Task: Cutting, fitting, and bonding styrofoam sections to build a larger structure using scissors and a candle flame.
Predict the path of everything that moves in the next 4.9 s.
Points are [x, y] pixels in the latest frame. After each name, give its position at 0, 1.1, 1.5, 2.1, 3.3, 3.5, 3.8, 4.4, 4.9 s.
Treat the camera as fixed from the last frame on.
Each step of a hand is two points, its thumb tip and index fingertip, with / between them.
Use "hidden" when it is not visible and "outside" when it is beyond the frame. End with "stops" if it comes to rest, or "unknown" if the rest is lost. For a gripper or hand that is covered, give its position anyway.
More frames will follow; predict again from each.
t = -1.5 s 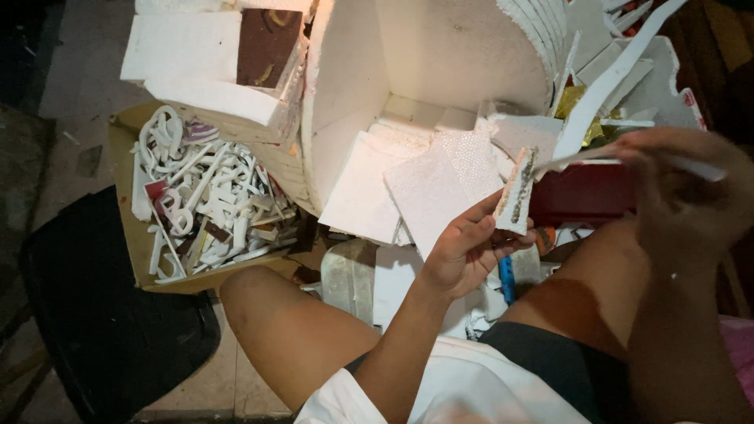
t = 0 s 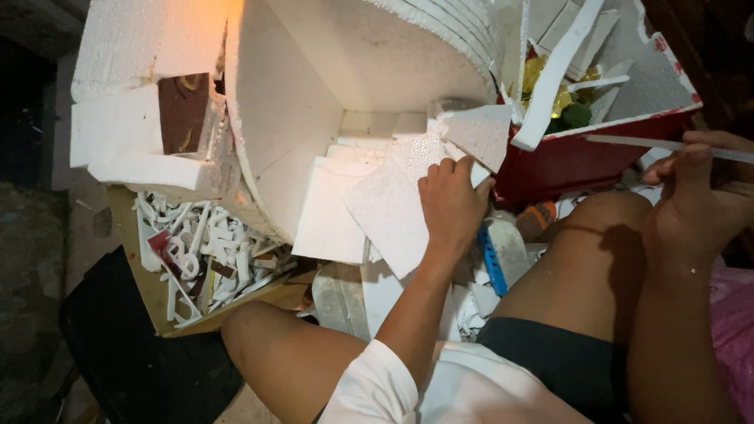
translucent glue stick: [672, 146] [669, 155] [664, 157] [658, 161] [666, 146] [688, 146] [641, 149] [628, 146] [658, 143]
rectangular styrofoam sheet: [392, 216] [392, 216] [392, 216] [392, 216] [392, 216] [392, 216] [392, 216] [431, 195] [463, 134]
left hand: [490, 181]/[471, 161] [487, 191]/[473, 164] [494, 192]/[475, 162] [489, 190]/[475, 162] [450, 193]/[441, 171] [394, 224]/[388, 214] [404, 288]/[415, 300] [445, 236]/[467, 249] [504, 152]/[526, 167]
right hand: [694, 147]/[695, 140] [688, 155]/[688, 150] [684, 156]/[684, 152] [678, 161]/[677, 156] [709, 148]/[708, 139] [720, 167]/[707, 174] [681, 187]/[662, 169] [667, 184]/[647, 174] [703, 178]/[697, 161]

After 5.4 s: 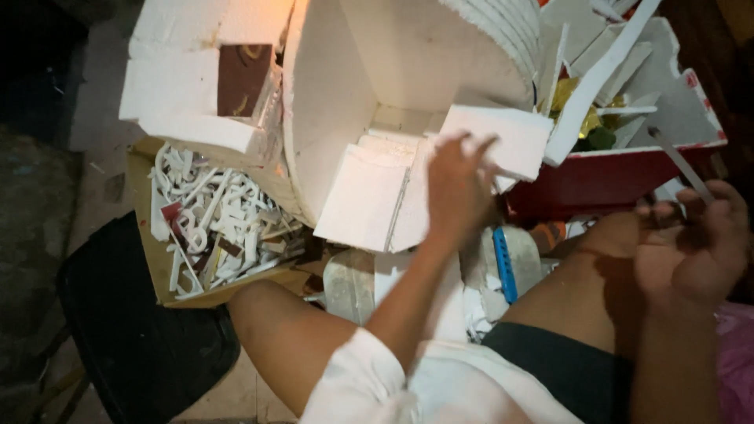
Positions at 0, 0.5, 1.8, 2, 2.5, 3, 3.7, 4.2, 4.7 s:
translucent glue stick: [684, 168] [689, 178] [690, 183] [685, 182] [683, 184] [675, 181] outside outside outside
rectangular styrofoam sheet: [497, 140] [499, 146] [497, 142] [496, 141] [499, 142] [495, 140] [493, 150] [489, 149] [486, 151]
left hand: [495, 178]/[498, 150] [491, 172]/[496, 147] [498, 172]/[501, 148] [498, 171]/[501, 147] [503, 171]/[505, 148] [519, 180]/[505, 148] [513, 196]/[502, 160] [511, 194]/[493, 154] [506, 196]/[489, 158]
right hand: [724, 208]/[719, 192] [728, 214]/[723, 196] [729, 221]/[725, 205] [724, 221]/[721, 203] [721, 219]/[713, 203] [717, 216]/[712, 198] outside outside outside

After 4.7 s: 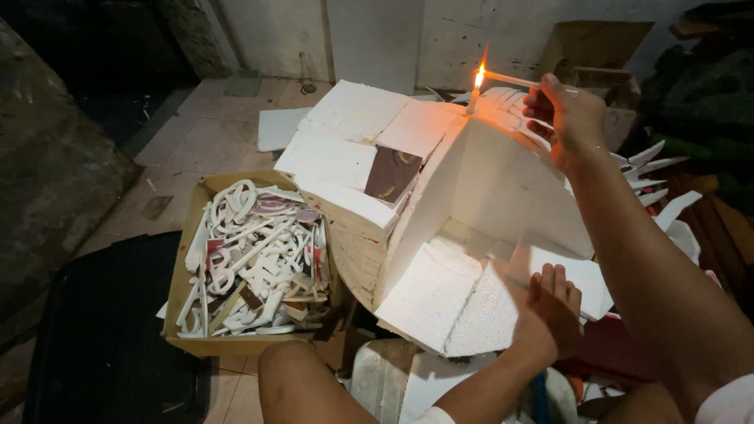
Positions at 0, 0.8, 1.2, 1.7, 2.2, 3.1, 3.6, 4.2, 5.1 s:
right hand: [549, 78]/[538, 92] [547, 79]/[533, 97] [546, 80]/[532, 97] [547, 79]/[534, 94] [546, 81]/[533, 92] [537, 82]/[529, 91] [536, 85]/[530, 90] [538, 86]/[532, 90] [529, 102]/[526, 88]

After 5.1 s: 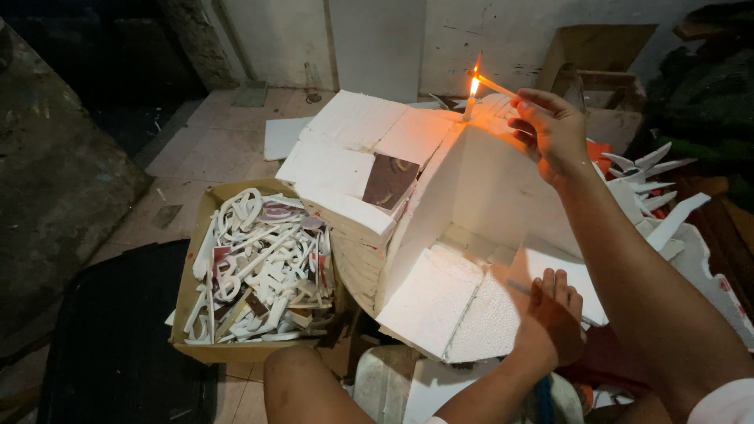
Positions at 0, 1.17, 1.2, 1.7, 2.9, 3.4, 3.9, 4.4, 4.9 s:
translucent glue stick: [514, 97] [534, 77] [538, 77] [644, 104] [684, 296] [666, 286] [669, 289] [670, 299] [661, 304]
rectangular styrofoam sheet: [562, 281] [559, 282] [559, 282] [571, 272] [423, 322] [408, 378] [420, 384] [422, 387] [427, 388]
left hand: [580, 330]/[566, 288] [577, 327]/[566, 287] [576, 327]/[566, 287] [580, 302]/[587, 270] [383, 327]/[396, 319] [369, 368]/[386, 358] [378, 373]/[398, 365] [381, 375]/[399, 365] [386, 376]/[406, 368]
right hand: [524, 108]/[522, 94] [562, 100]/[559, 85] [567, 100]/[563, 86] [685, 133]/[665, 131] [700, 300]/[696, 299] [677, 288]/[674, 284] [676, 293]/[676, 285] [677, 301]/[676, 295] [663, 306]/[663, 301]

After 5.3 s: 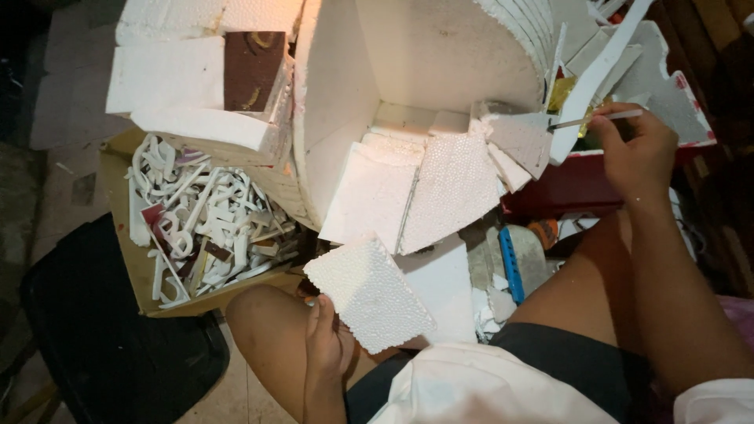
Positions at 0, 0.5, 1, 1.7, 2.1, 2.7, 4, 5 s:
translucent glue stick: [595, 119] [595, 132] [587, 129] [585, 134] [579, 158] [590, 108] [672, 48] outside
rectangular styrofoam sheet: [370, 293] [373, 293] [373, 294] [374, 295] [376, 295] [373, 298] [369, 293] [349, 296]
left hand: [323, 298]/[346, 281] [328, 297]/[351, 282] [328, 299]/[349, 285] [328, 300]/[350, 288] [330, 299]/[351, 284] [327, 302]/[349, 286] [323, 298]/[346, 283] [302, 299]/[327, 280]
right hand: [597, 123]/[599, 115] [600, 132]/[600, 127] [588, 134]/[591, 124] [586, 143]/[589, 130] [581, 164]/[579, 156] [590, 114]/[592, 106] [653, 45]/[657, 32] outside

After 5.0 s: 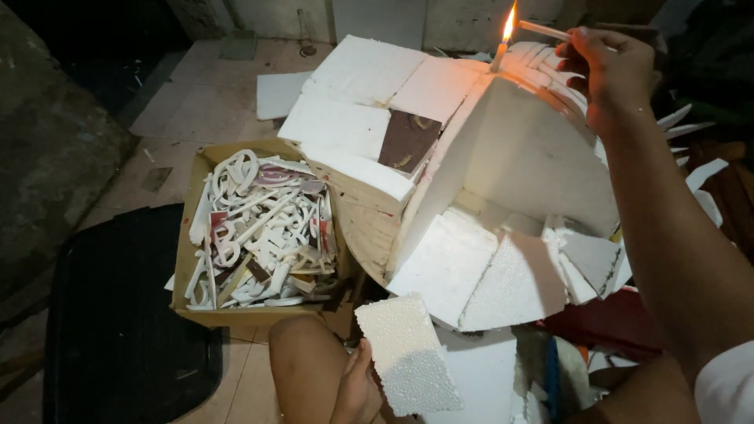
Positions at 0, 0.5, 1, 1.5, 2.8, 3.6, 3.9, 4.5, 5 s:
translucent glue stick: [563, 37] [560, 41] [557, 35] [555, 37] [555, 38] [631, 100] [699, 211] [723, 268] [653, 248]
rectangular styrofoam sheet: [408, 355] [407, 354] [408, 353] [457, 296] [449, 298] [452, 304] stops
left hand: [364, 342]/[388, 331] [363, 343]/[386, 332] [364, 343]/[386, 333] [410, 285]/[430, 286] [400, 288]/[416, 298] [406, 293]/[429, 290] [406, 296]/[432, 296] stops
right hand: [582, 35]/[573, 41] [586, 26]/[565, 48] [583, 27]/[566, 44] [574, 41]/[567, 37] [590, 24]/[564, 44] [651, 125]/[654, 108] [723, 242]/[725, 230] [733, 281]/[736, 268] [648, 253]/[653, 247]

